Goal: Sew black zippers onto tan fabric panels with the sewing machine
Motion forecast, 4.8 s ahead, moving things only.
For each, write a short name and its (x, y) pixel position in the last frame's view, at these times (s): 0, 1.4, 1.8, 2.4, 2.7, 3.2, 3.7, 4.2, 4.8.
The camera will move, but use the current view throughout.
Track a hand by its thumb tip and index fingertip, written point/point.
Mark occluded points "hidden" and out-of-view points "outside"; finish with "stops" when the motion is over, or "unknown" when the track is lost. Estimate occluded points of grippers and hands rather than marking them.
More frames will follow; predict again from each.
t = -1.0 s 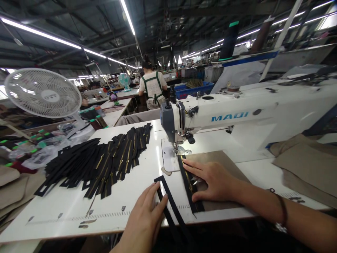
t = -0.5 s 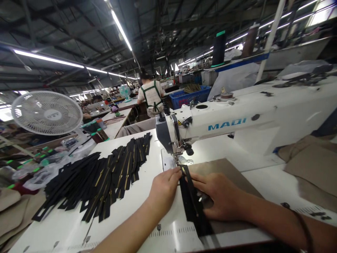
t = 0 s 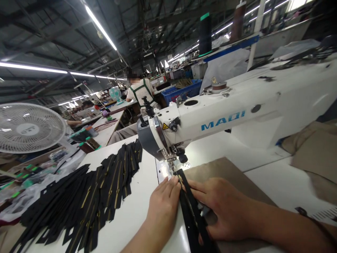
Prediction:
black slotted trim strip: (192, 209) (185, 195) (192, 208) (192, 210) (188, 199) (188, 198) (188, 198) (183, 186) (180, 186)
black zipper with gold teeth: (190, 207) (185, 195) (191, 207) (191, 209) (188, 198) (187, 197) (187, 198) (182, 186) (178, 187)
tan fabric panel: (226, 187) (226, 184) (226, 186) (223, 185) (216, 174) (213, 176) (211, 176) (211, 172) (211, 180)
metal thread snips: (203, 212) hidden (204, 214) (204, 214) (197, 199) (197, 197) (194, 196) (189, 182) (215, 235)
left hand: (180, 191)/(184, 185) (174, 191)/(184, 183) (181, 191)/(184, 185) (182, 192)/(185, 185) (178, 182)/(181, 177) (177, 181)/(180, 176) (178, 182)/(180, 179) (175, 185)/(179, 181) (173, 186)/(179, 181)
right hand: (198, 239)/(179, 194) (191, 201)/(180, 186) (199, 235)/(181, 196) (198, 230)/(179, 197) (192, 212)/(176, 187) (192, 208)/(177, 186) (192, 207)/(175, 182) (185, 193)/(175, 176) (202, 222)/(186, 201)

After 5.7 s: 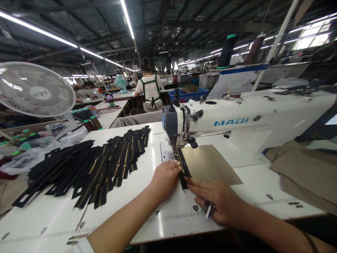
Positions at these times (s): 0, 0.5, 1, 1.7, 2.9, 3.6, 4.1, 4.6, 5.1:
black slotted trim strip: (184, 167) (184, 166) (184, 168) (182, 158) (181, 156) stops
black zipper with gold teeth: (182, 167) (182, 166) (182, 168) (179, 158) (179, 156) stops
tan fabric panel: (210, 166) (210, 166) (211, 167) (205, 154) (207, 150) (209, 151) (205, 148) (205, 151) (204, 151)
metal thread snips: (209, 210) (201, 214) (201, 217) (193, 183) hidden hidden hidden (192, 179) (193, 178)
left hand: (179, 173)/(185, 171) (180, 176)/(184, 173) (180, 175)/(185, 172) (174, 164)/(177, 164) (178, 167)/(183, 161) (178, 165)/(184, 161) (178, 164)/(182, 161) (176, 161)/(180, 160) (180, 166)/(182, 167)
right hand: (199, 200)/(185, 186) (195, 202)/(184, 187) (195, 201)/(184, 186) (188, 175)/(178, 170) (183, 155)/(182, 155) (181, 152)/(181, 154) (186, 154)/(188, 154) (193, 171)/(181, 166) (193, 172)/(185, 175)

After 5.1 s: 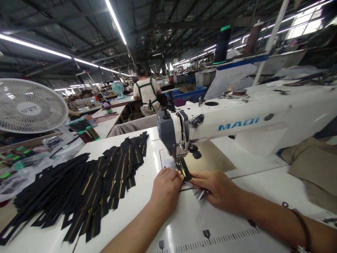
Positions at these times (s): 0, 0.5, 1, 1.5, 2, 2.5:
black slotted trim strip: (184, 164) (184, 164) (182, 164) (180, 162) stops
tan fabric panel: (210, 159) (210, 158) (210, 158) (207, 152) stops
metal thread snips: (200, 193) (200, 194) (191, 187) (187, 175) (186, 174) (185, 173)
left hand: (184, 179)/(186, 179) (184, 183)/(188, 178) (182, 187)/(186, 181) (179, 177)/(182, 175) (176, 176)/(183, 173) (177, 176)/(182, 172)
right hand: (199, 186)/(191, 190) (200, 186)/(191, 188) (192, 180)/(184, 180) (188, 171)/(183, 172) (188, 169)/(183, 171) (185, 167)/(181, 168)

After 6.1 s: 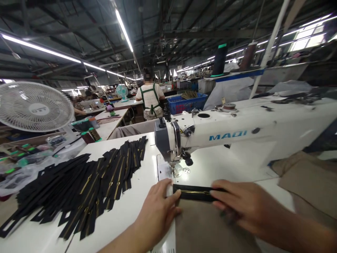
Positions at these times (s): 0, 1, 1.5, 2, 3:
black slotted trim strip: (200, 195) (186, 179) (185, 180) (210, 167) (200, 171)
black zipper with gold teeth: (200, 192) (186, 178) (185, 179) (210, 167) (200, 172)
tan fabric panel: (208, 226) (206, 208) (206, 214) (205, 156) (200, 161)
metal thread snips: hidden (192, 175) (190, 177) (199, 187) (191, 191)
left hand: (176, 208)/(182, 194) (177, 183)/(176, 183) (173, 183)/(176, 181) unknown

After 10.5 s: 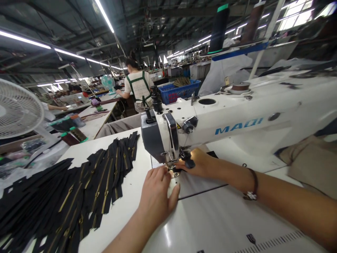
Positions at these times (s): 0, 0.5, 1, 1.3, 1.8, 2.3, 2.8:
black slotted trim strip: (179, 167) (180, 167) (185, 212) (187, 214) (182, 202) (180, 191) (179, 184)
black zipper with gold teeth: (179, 167) (180, 167) (185, 212) (187, 214) (182, 202) (179, 191) (179, 184)
tan fabric panel: (199, 148) (200, 148) (222, 192) (219, 193) (215, 184) (219, 188) (194, 192)
metal thread snips: hidden hidden (183, 188) (184, 194) (184, 190) (206, 235) (203, 185)
left hand: (177, 185)/(176, 177) (176, 185)/(176, 175) (173, 188)/(178, 180) (175, 188)/(176, 180) (173, 187)/(177, 182) (173, 227)/(190, 216) (176, 187)/(176, 189)
right hand: (176, 164)/(182, 168) (176, 165)/(182, 167) (189, 185)/(178, 181) (191, 192)/(173, 181) (189, 192)/(172, 182) (202, 222)/(191, 219) (189, 189)/(187, 190)

